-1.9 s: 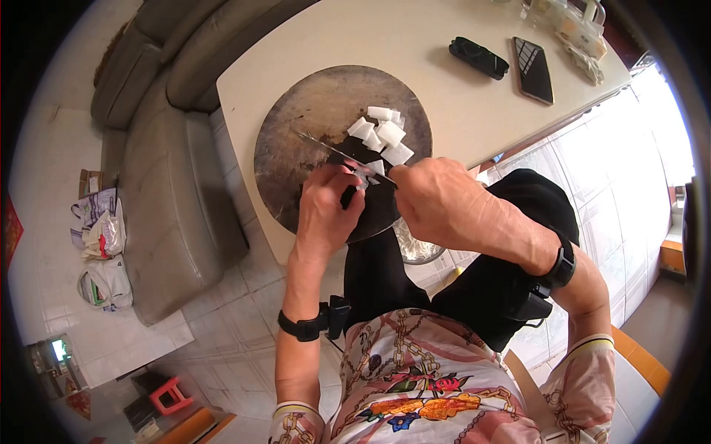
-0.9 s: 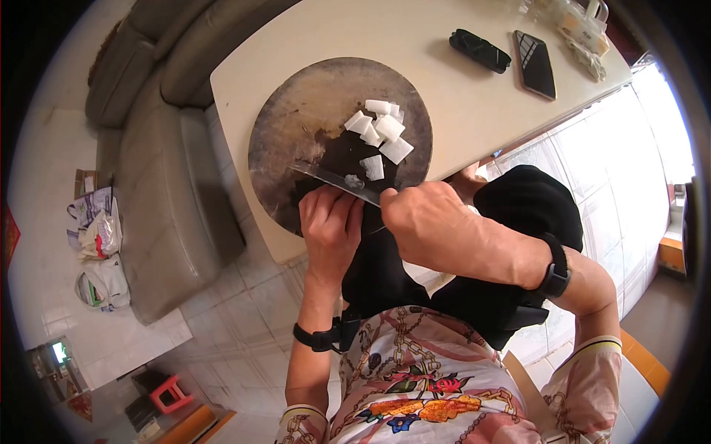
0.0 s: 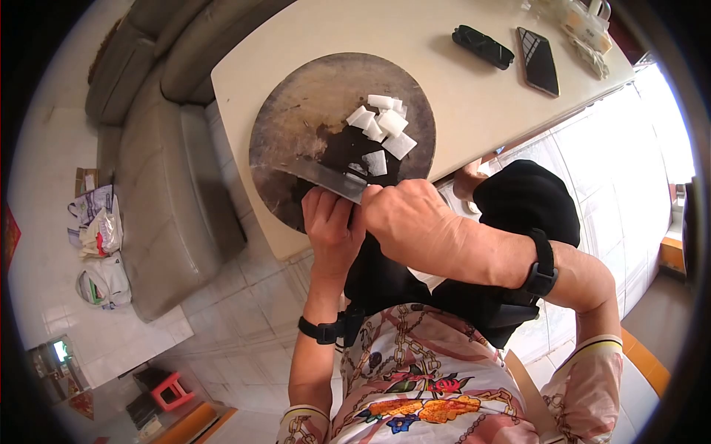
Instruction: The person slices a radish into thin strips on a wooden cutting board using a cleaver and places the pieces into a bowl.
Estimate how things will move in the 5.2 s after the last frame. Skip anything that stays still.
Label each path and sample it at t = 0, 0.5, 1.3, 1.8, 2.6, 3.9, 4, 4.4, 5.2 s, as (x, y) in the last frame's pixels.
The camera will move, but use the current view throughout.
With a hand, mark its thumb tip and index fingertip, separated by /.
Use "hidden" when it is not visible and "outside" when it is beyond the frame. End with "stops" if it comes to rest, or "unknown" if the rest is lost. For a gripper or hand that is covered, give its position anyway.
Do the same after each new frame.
steel cleaver with black handle: (333, 181) (345, 180) (349, 172) (345, 164) (374, 138) (361, 166) (358, 175) (355, 187) (334, 184)
white radish slab: (375, 163) (375, 163) (375, 163) (375, 163) (375, 163) (358, 180) (358, 180) (357, 178) hidden
left hand: (360, 199)/(355, 191) (359, 198)/(356, 192) (357, 197)/(356, 193) (357, 198)/(353, 191) (343, 207)/(343, 202) (363, 195)/(360, 184) (363, 196)/(360, 187) (361, 199)/(358, 188) (361, 201)/(357, 195)
right hand: (392, 222)/(389, 210) (400, 220)/(402, 210) (412, 222)/(420, 218) (387, 199)/(392, 193) (421, 178)/(430, 179) (416, 202)/(423, 198) (415, 210)/(423, 205) (414, 233)/(415, 223) (394, 225)/(394, 215)

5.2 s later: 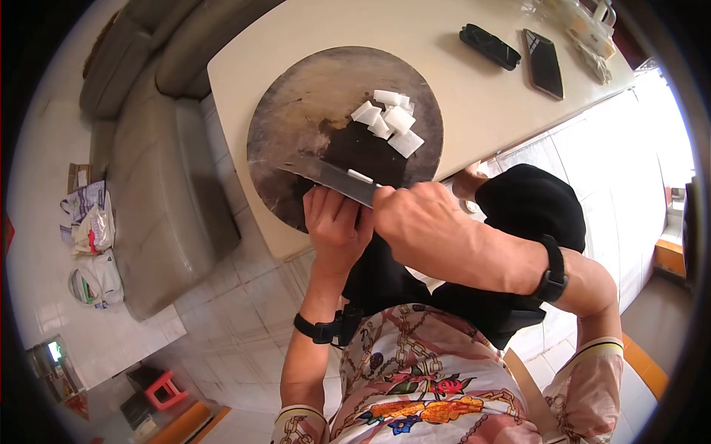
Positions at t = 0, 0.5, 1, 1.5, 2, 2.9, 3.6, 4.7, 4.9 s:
steel cleaver with black handle: (340, 182) (342, 187) (346, 190) (335, 191) (336, 190) (354, 168) (337, 197) (346, 229) (359, 238)
bunch of thin radish strips: (360, 176) (360, 176) (360, 176) (360, 176) (360, 176) (360, 176) hidden (311, 209) (327, 215)
left hand: (366, 200)/(362, 193) (365, 200)/(362, 193) (364, 203)/(361, 196) (365, 203)/(360, 203) (363, 202)/(359, 199) (321, 221)/(310, 208) (292, 208)/(316, 186) (262, 207)/(284, 171) (277, 219)/(301, 179)
right hand: (402, 225)/(402, 215) (407, 232)/(406, 222) (410, 230)/(408, 218) (400, 231)/(399, 217) (402, 225)/(399, 213) (416, 213)/(417, 208) (390, 237)/(405, 253) (365, 265)/(366, 277) (380, 276)/(381, 286)

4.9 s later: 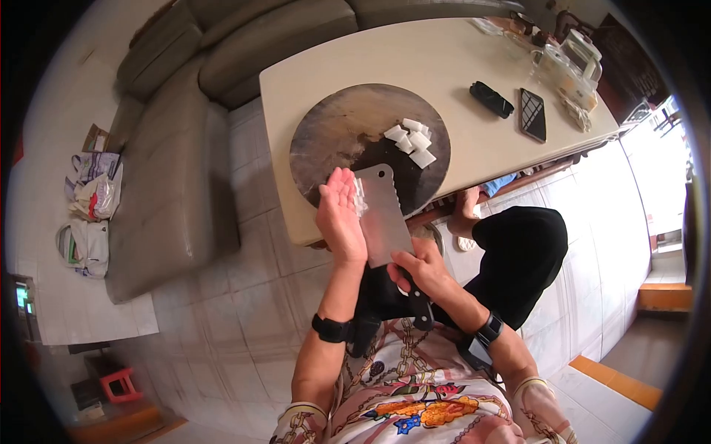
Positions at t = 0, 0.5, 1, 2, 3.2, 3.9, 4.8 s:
steel cleaver with black handle: (382, 220) (464, 272) (441, 272) (444, 257) (466, 249) (455, 254) (453, 255)
bunch of thin radish strips: (359, 198) (443, 252) hidden hidden hidden hidden hidden
square white radish slice: hidden hidden hidden hidden (384, 132) (389, 134) (376, 194)
left hand: (321, 188)/(340, 169) (406, 214)/(431, 208) (422, 244)/(419, 231) (424, 247)/(417, 233) (429, 241)/(430, 231) (401, 142)/(399, 121) (368, 197)/(382, 189)
right hand: (395, 254)/(394, 266) (473, 304)/(472, 319) (445, 283)/(445, 294) (446, 277)/(445, 287) (461, 267)/(456, 277) (453, 270)/(450, 278) (450, 273)/(448, 279)

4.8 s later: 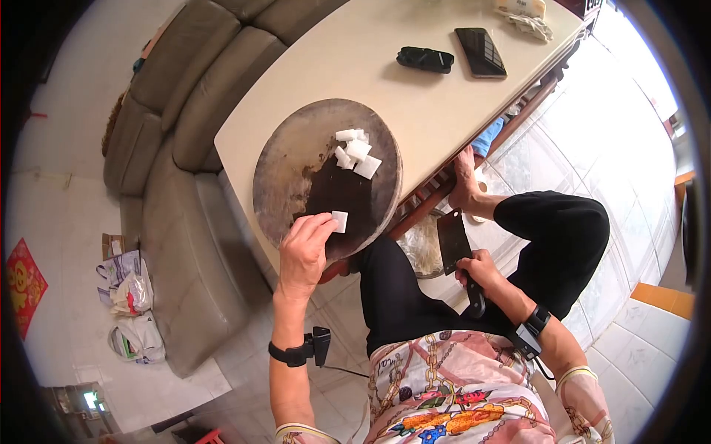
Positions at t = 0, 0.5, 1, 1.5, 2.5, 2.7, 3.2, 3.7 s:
narrow white radish slice: hidden hidden (319, 224) (322, 224) (329, 220) (334, 222) (337, 228) (339, 227)
left hand: (325, 233)/(333, 221) (337, 220)/(335, 210) (318, 223)/(312, 212) (319, 219)/(318, 212) (337, 220)/(331, 207) (342, 223)/(336, 210) (345, 230)/(328, 210) (345, 231)/(331, 216)

